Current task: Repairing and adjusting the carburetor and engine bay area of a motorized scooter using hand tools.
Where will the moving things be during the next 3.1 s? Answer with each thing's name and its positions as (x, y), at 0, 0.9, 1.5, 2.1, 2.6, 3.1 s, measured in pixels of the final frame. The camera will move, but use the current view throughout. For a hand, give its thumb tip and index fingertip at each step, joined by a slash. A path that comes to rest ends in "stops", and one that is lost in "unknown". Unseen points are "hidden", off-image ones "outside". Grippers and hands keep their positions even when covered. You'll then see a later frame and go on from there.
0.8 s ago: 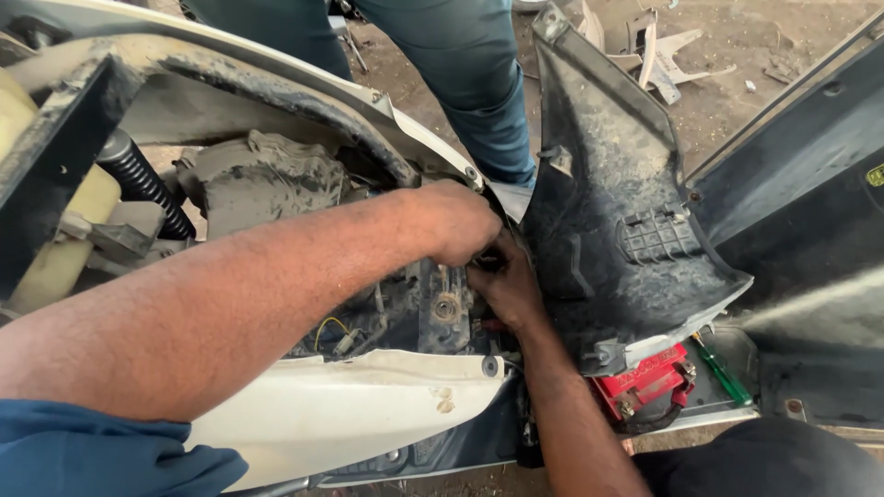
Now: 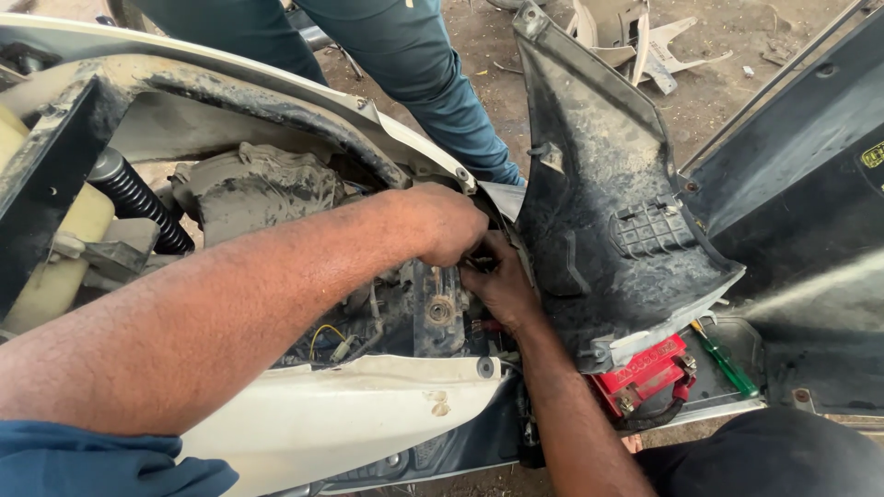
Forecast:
left hand: (444, 256)/(451, 256) (441, 254)/(452, 260) (448, 233)/(447, 217) (443, 239)/(434, 227) (455, 235)/(435, 227) (462, 479)/(410, 435)

